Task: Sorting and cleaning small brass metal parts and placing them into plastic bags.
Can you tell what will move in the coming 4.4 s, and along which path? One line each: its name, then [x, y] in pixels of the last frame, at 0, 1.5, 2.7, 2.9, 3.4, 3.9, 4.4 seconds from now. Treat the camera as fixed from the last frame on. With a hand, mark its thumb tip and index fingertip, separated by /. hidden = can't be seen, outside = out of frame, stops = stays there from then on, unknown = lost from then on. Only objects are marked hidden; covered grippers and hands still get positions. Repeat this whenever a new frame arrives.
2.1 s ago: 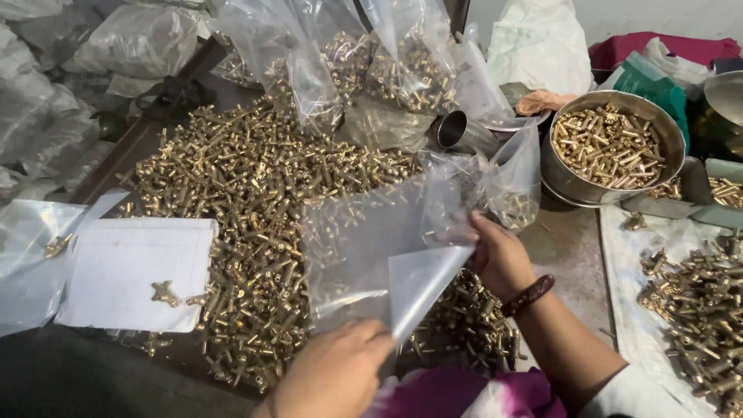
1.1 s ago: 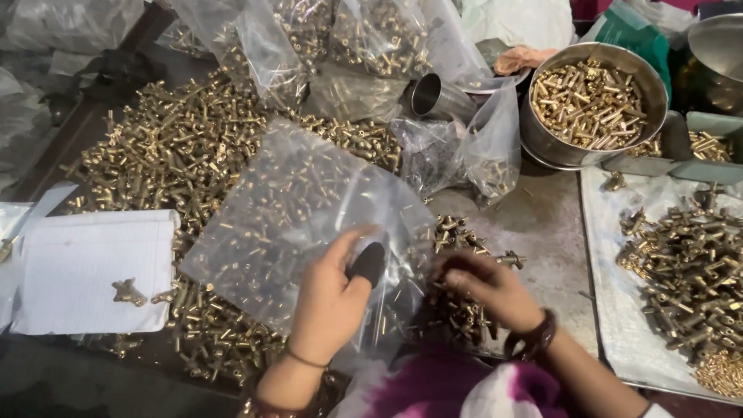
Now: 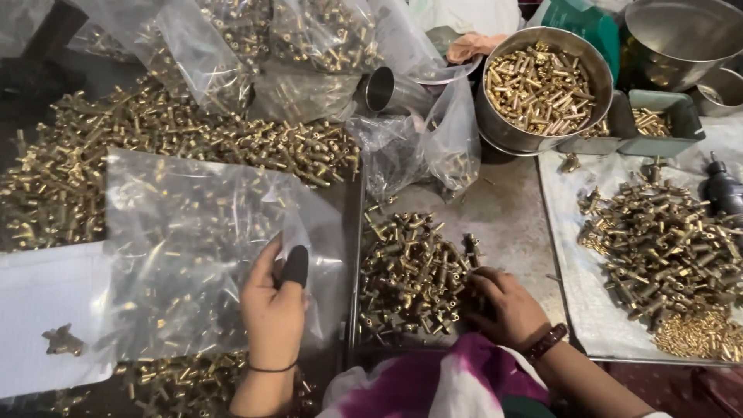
clear plastic bag: [221, 255] [212, 260] [286, 240] [315, 225] [301, 189] [305, 205] [306, 207]
handful of brass parts: [476, 296] [526, 275] [509, 281] [445, 317] hidden hidden hidden
left hand: [307, 270]/[290, 235] [350, 275]/[341, 241] [376, 295]/[381, 238] [394, 294]/[406, 235] [362, 230]/[366, 194] [338, 236]/[332, 198] [342, 286]/[346, 228]
right hand: [471, 314]/[470, 272] [593, 257]/[528, 253] [501, 280]/[492, 263] [439, 304]/[426, 286] [334, 201]/[318, 165] [465, 207]/[454, 203] [348, 276]/[366, 193]

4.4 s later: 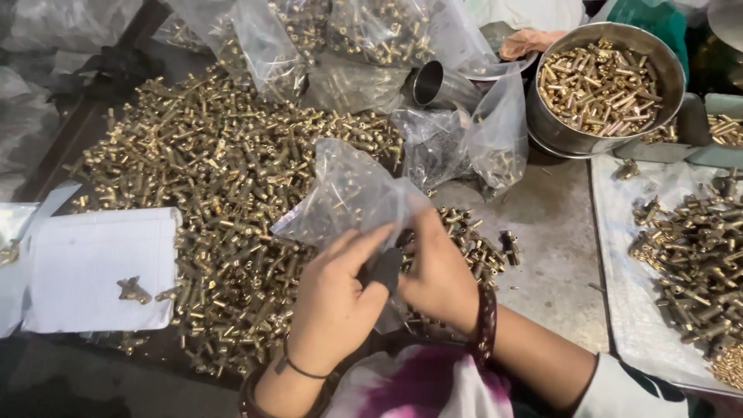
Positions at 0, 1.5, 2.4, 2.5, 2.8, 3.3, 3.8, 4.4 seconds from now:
clear plastic bag: [348, 200] [354, 213] [366, 215] [367, 215] [371, 233] [351, 233] stops
handful of brass parts: hidden hidden hidden hidden hidden hidden [512, 298] [555, 296]
left hand: [375, 277]/[385, 222] [283, 209]/[294, 212] [355, 263]/[356, 232] [352, 256]/[353, 226] [330, 252]/[329, 202] [438, 348]/[460, 300] [457, 328]/[454, 320] [445, 305]/[458, 284]
right hand: [382, 269]/[408, 190] [417, 249]/[410, 235] [438, 215]/[443, 185] [414, 252]/[410, 222] [439, 287]/[428, 268] [486, 269]/[489, 242] [511, 318]/[512, 281] [547, 307]/[553, 290]

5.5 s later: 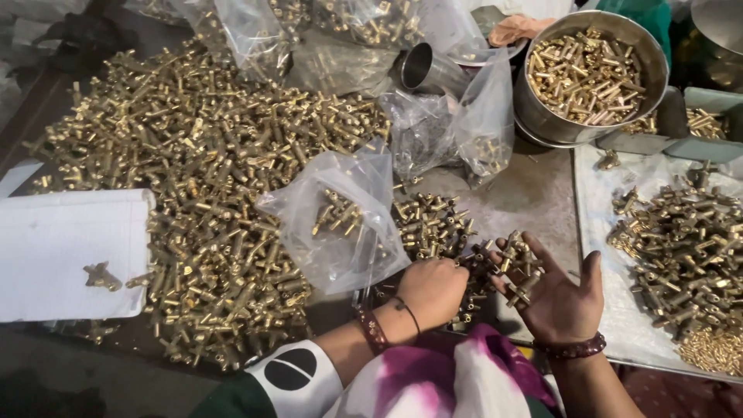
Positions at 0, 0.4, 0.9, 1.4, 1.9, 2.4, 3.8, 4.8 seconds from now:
handful of brass parts: [517, 267] [511, 266] [482, 286] [352, 178] hidden hidden hidden hidden
handful of brass parts: [455, 283] [458, 282] [399, 333] [324, 212] hidden hidden hidden hidden
handful of brass parts: hidden hidden hidden hidden hidden [487, 277] [516, 260] hidden
left hand: [450, 289]/[453, 285] [459, 280]/[468, 268] [361, 292]/[413, 286] [283, 190]/[301, 170] [410, 290]/[430, 269] [410, 306]/[410, 303] [406, 280]/[428, 275] [412, 294]/[422, 282]
right hand: [603, 252]/[521, 238] [599, 251]/[519, 234] [584, 250]/[472, 239] [381, 149]/[354, 154] [505, 256]/[503, 238] [490, 296]/[486, 270] [569, 236]/[507, 243] [475, 284]/[480, 251]

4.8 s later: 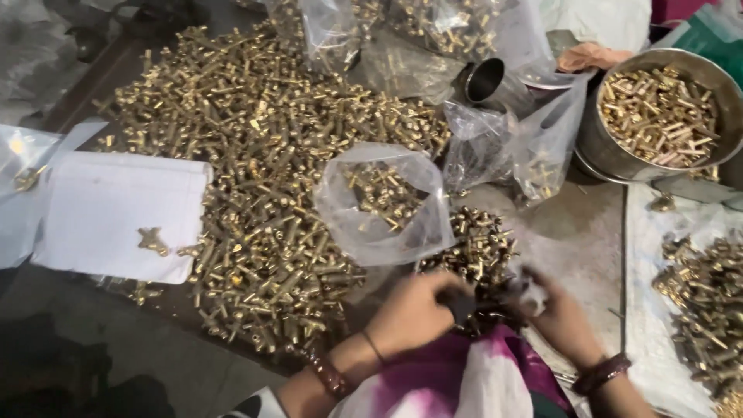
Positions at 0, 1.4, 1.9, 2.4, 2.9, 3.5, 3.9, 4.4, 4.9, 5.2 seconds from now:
handful of brass parts: hidden [516, 305] [552, 298] [579, 283] [533, 292] [568, 276] [538, 282] [426, 184] hidden hidden
handful of brass parts: hidden hidden [488, 273] [498, 284] [509, 296] [448, 295] [455, 313] [372, 199] hidden hidden
left hand: [455, 301]/[466, 291] [464, 331]/[457, 322] [509, 304]/[510, 286] [475, 307]/[474, 304] [506, 278]/[529, 284] [422, 264]/[469, 273] [430, 273]/[478, 288] [332, 171]/[362, 170] [385, 218]/[389, 189] [394, 162]/[394, 137]
right hand: [509, 302]/[517, 269] [509, 324]/[517, 286] [558, 305]/[559, 289] [578, 298]/[579, 278] [527, 299]/[531, 286] [611, 264]/[567, 262] [601, 259]/[530, 258] [495, 158]/[429, 153] [561, 228]/[543, 228] [523, 271]/[513, 266]

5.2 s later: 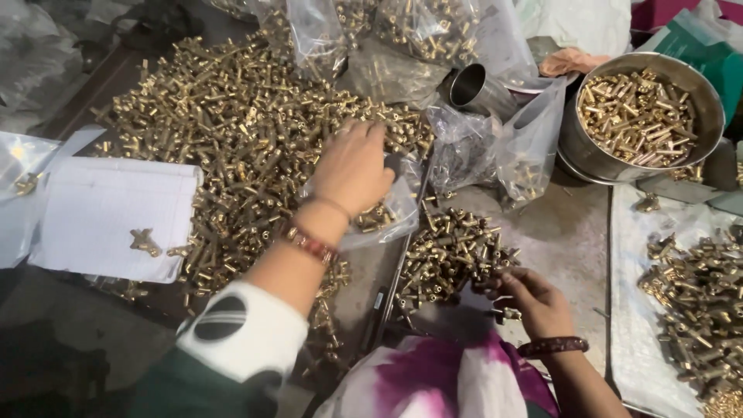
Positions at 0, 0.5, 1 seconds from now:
left hand: [380, 166]/[381, 143] [344, 211]/[340, 156] [316, 232]/[315, 228]
right hand: [512, 277]/[503, 272] [506, 288]/[496, 285] [410, 232]/[413, 243]

